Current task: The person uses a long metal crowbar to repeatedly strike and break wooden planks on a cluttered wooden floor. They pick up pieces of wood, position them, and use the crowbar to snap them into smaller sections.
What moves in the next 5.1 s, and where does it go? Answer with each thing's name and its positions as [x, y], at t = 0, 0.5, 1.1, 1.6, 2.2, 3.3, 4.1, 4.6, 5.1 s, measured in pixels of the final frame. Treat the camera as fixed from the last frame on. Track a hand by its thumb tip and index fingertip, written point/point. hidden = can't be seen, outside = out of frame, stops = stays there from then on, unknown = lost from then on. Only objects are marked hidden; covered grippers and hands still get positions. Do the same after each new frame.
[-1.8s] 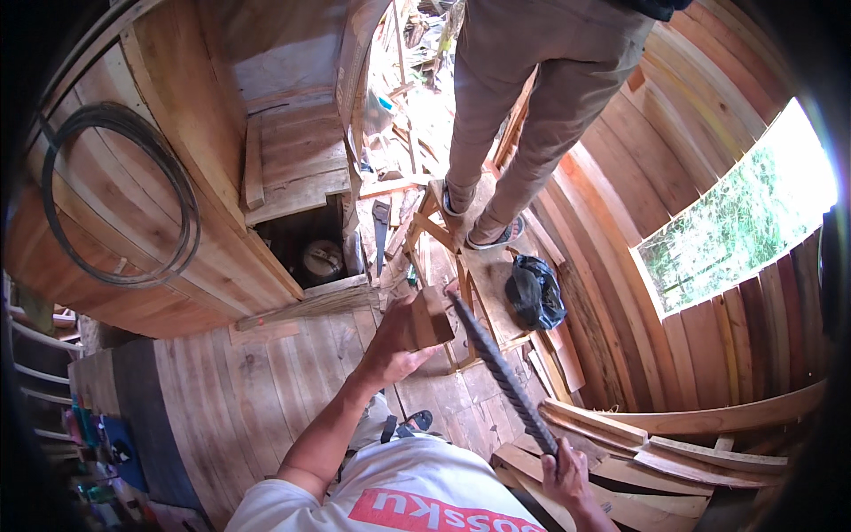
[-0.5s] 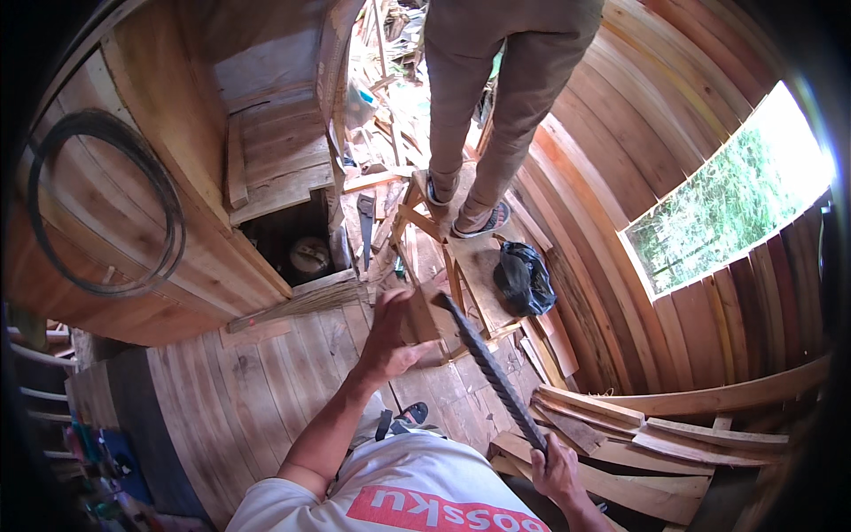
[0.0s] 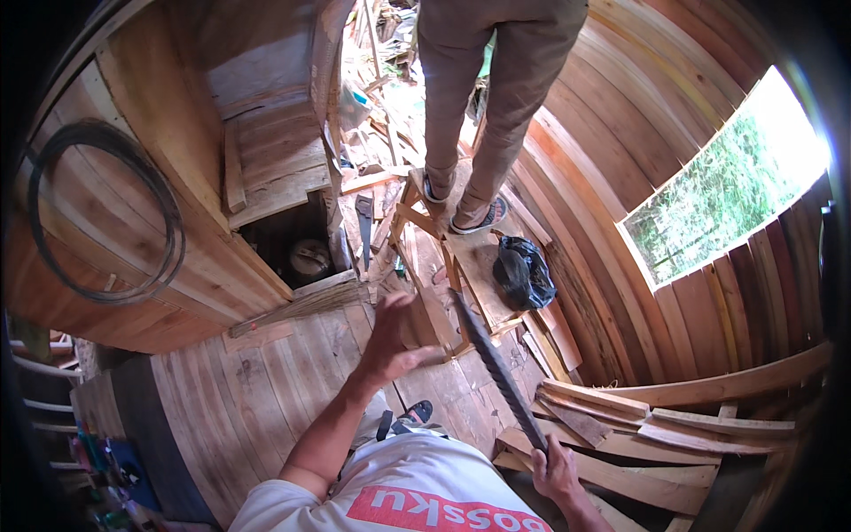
ribbed metal crowbar: [521, 415] [517, 423] [504, 432] [505, 447] [490, 418] [486, 412] [524, 403] [597, 417] [571, 421]
long pale wooden plank: [429, 326] [428, 335] [365, 317] [375, 349] [414, 254] [359, 337] [377, 331] [465, 332] [461, 302]
left hand: [442, 344]/[424, 299] [439, 350]/[424, 303] [369, 333]/[371, 305] [381, 355]/[394, 343] [407, 277]/[406, 270] [384, 326]/[364, 332] [498, 336]/[466, 338] [588, 344]/[554, 344] [567, 338]/[534, 331]
right hand: [537, 456]/[546, 448] [528, 457]/[534, 453] [491, 455]/[497, 462] [479, 454]/[489, 463] [473, 439]/[478, 456] [474, 431]/[464, 437] [512, 427]/[503, 435] [577, 434]/[563, 441] [550, 442]/[537, 450]

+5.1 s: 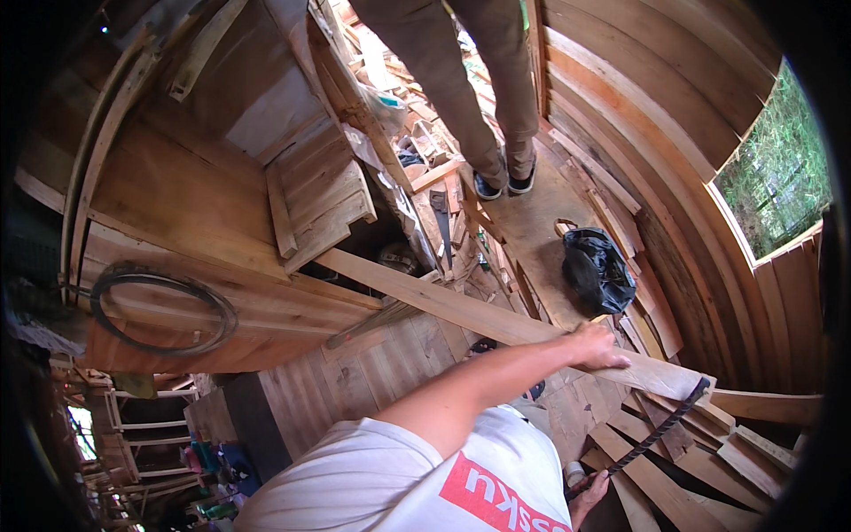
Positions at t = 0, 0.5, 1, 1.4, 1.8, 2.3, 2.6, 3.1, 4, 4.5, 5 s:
ribbed metal crowbar: [638, 450] [663, 475] [637, 458] [610, 442] [573, 449] [582, 439] [579, 432] [561, 440] [542, 417] stops
long pale wooden plank: [512, 327] [540, 376] [498, 305] [453, 288] [442, 276] [437, 270] [438, 273] [458, 286] [471, 288] [480, 291] [479, 291]
left hand: [632, 367]/[599, 354] [690, 400]/[662, 394] [622, 372]/[599, 352] [547, 333]/[523, 317] [525, 312]/[501, 294] [507, 311]/[514, 278] [504, 315]/[517, 289] [509, 320]/[523, 305] stops
right hand: [609, 472]/[596, 478] [626, 485]/[609, 489] [605, 475]/[589, 481] [576, 466]/[571, 464] [551, 470]/[540, 481] [563, 461]/[550, 472] [570, 448]/[559, 460] [552, 455]/[548, 464] [531, 429]/[519, 436] stops

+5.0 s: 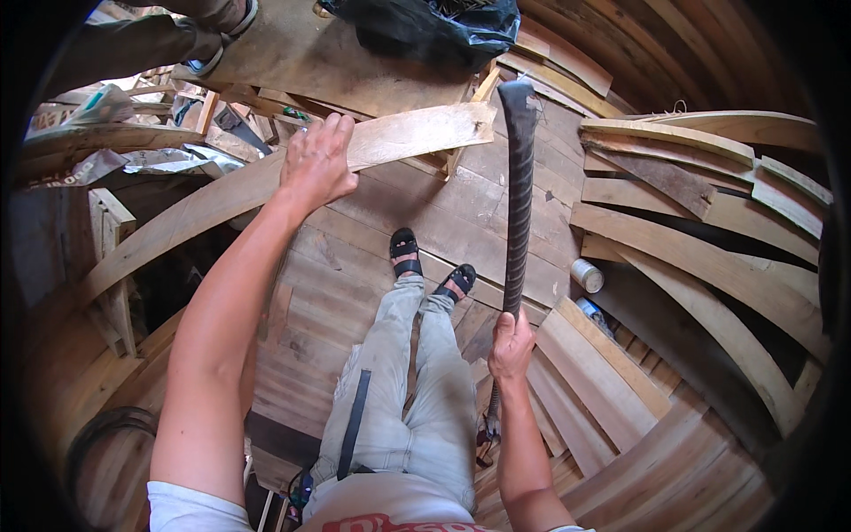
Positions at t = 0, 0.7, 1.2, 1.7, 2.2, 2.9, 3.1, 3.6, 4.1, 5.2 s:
ribbed metal crowbar: [515, 277] [514, 262] [499, 279] [490, 261] [500, 260] [492, 265] [521, 280] [496, 269] [489, 260] [509, 256]
right hand: [504, 304]/[499, 308] [505, 284]/[500, 284] [496, 304]/[491, 310] [498, 283]/[489, 302] [504, 276]/[494, 298] [499, 287]/[488, 297] [520, 302]/[503, 321] [496, 289]/[487, 294] [490, 263]/[484, 275] [506, 269]/[499, 286]

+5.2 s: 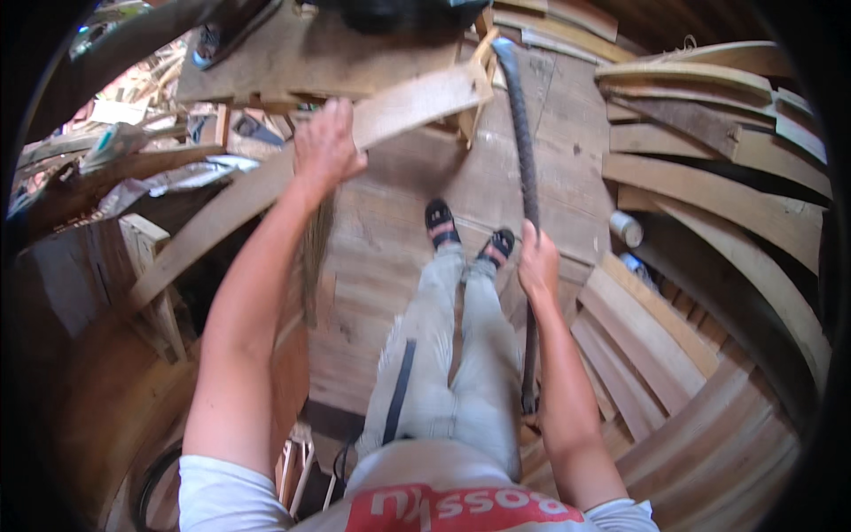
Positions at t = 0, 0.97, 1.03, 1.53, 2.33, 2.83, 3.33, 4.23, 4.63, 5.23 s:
ribbed metal crowbar: [531, 213] [537, 235] [528, 231] [546, 226] [550, 233] [562, 230] [546, 221] [486, 236] [566, 264] [534, 310]
long pale wooden plank: [277, 176] [277, 173] [279, 173] [277, 174] [273, 177] [270, 177] [269, 177] [266, 177] [278, 176] [274, 146]
left hand: [358, 148]/[352, 120] [352, 143]/[346, 115] [353, 143]/[347, 114] [354, 141]/[349, 110] [350, 146]/[344, 116] [349, 144]/[345, 113] [350, 145]/[344, 116] [349, 145]/[343, 115] [351, 146]/[345, 119] [351, 108]/[335, 116]
right hand: [529, 226]/[526, 244] [522, 256]/[522, 264] [517, 241]/[518, 248] [537, 245]/[533, 265] [540, 252]/[532, 276] [558, 250]/[543, 276] [552, 236]/[542, 266] [503, 253]/[507, 280] [570, 287]/[556, 314] [536, 344]/[527, 362]

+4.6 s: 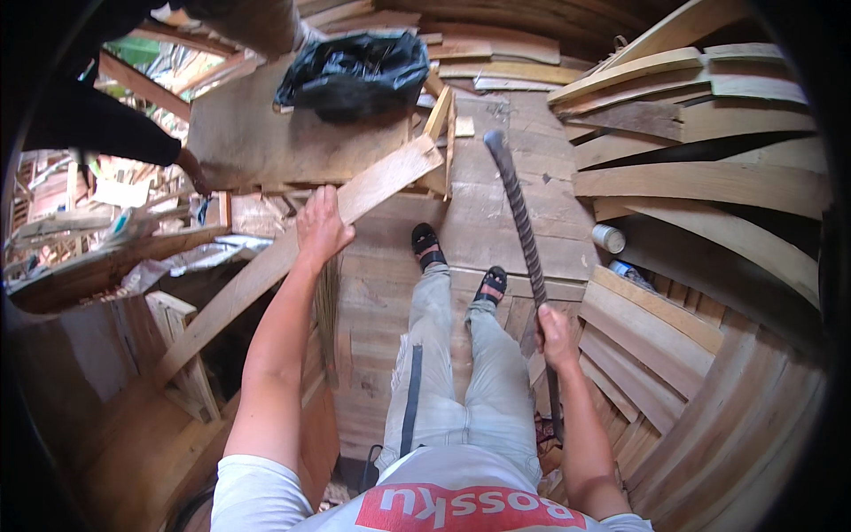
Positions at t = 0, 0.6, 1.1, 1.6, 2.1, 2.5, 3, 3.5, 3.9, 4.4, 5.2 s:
ribbed metal crowbar: [537, 286] [520, 331] [510, 312] [427, 315] [432, 331] [510, 291] [530, 232] [558, 204] [652, 219] [714, 282] [653, 173]
long pale wooden plank: [286, 253] [279, 228] [265, 244] [254, 249] [254, 249] [254, 249] [254, 249] [254, 249] [254, 249] [247, 269] hidden
left hand: [341, 222]/[333, 201] [335, 192]/[324, 198] [327, 197]/[312, 175] [389, 257]/[387, 277] [386, 358]/[373, 369] [499, 310]/[482, 321] [566, 300]/[538, 319] [378, 276]/[403, 275] [445, 234]/[429, 216] [381, 187]/[369, 162] unknown
right hand: [544, 305]/[539, 331] [526, 360]/[524, 379] [502, 342]/[509, 357] [445, 346]/[470, 345] [454, 327]/[474, 313] [529, 296]/[537, 283] [555, 189]/[527, 203] [655, 105]/[655, 138] [765, 169]/[761, 206] [745, 225]/[738, 254] [629, 161]/[642, 180]

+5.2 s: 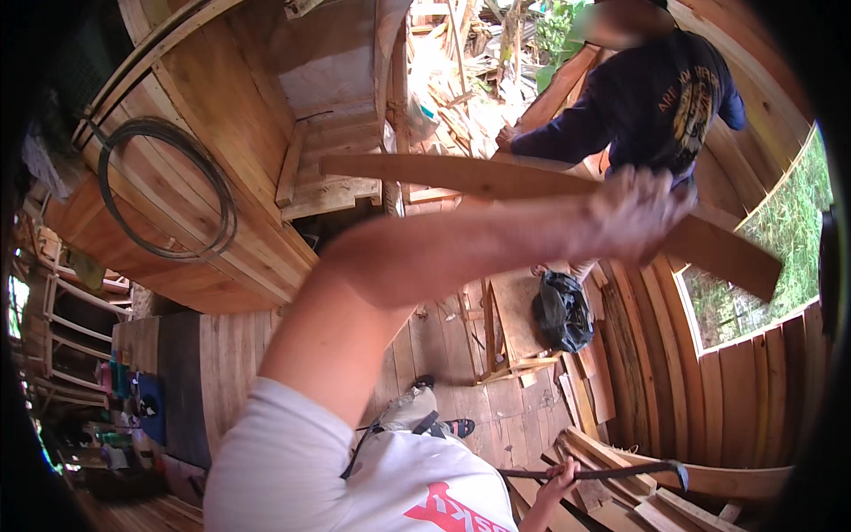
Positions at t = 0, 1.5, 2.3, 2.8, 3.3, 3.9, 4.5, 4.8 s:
ribbed metal crowbar: [574, 475] [529, 458] [502, 456] [542, 422] [514, 428] [485, 445] [510, 427] [506, 435]
long pale wooden plank: [558, 186] [288, 341] [371, 399] [389, 379] [387, 392] [397, 432] [417, 445] [418, 441]
left hand: [648, 248]/[677, 192] [304, 391]/[289, 349] [393, 418]/[375, 387] [420, 396]/[373, 377] [410, 413]/[356, 382] [418, 443]/[368, 419] [438, 448]/[391, 424] [436, 445]/[392, 418]
right hand: [574, 461]/[568, 473] [504, 444]/[505, 460] [483, 460]/[495, 461] [519, 418]/[532, 435] [511, 451]/[518, 435] [503, 470]/[499, 433] [535, 453]/[530, 417] [532, 464]/[522, 426]

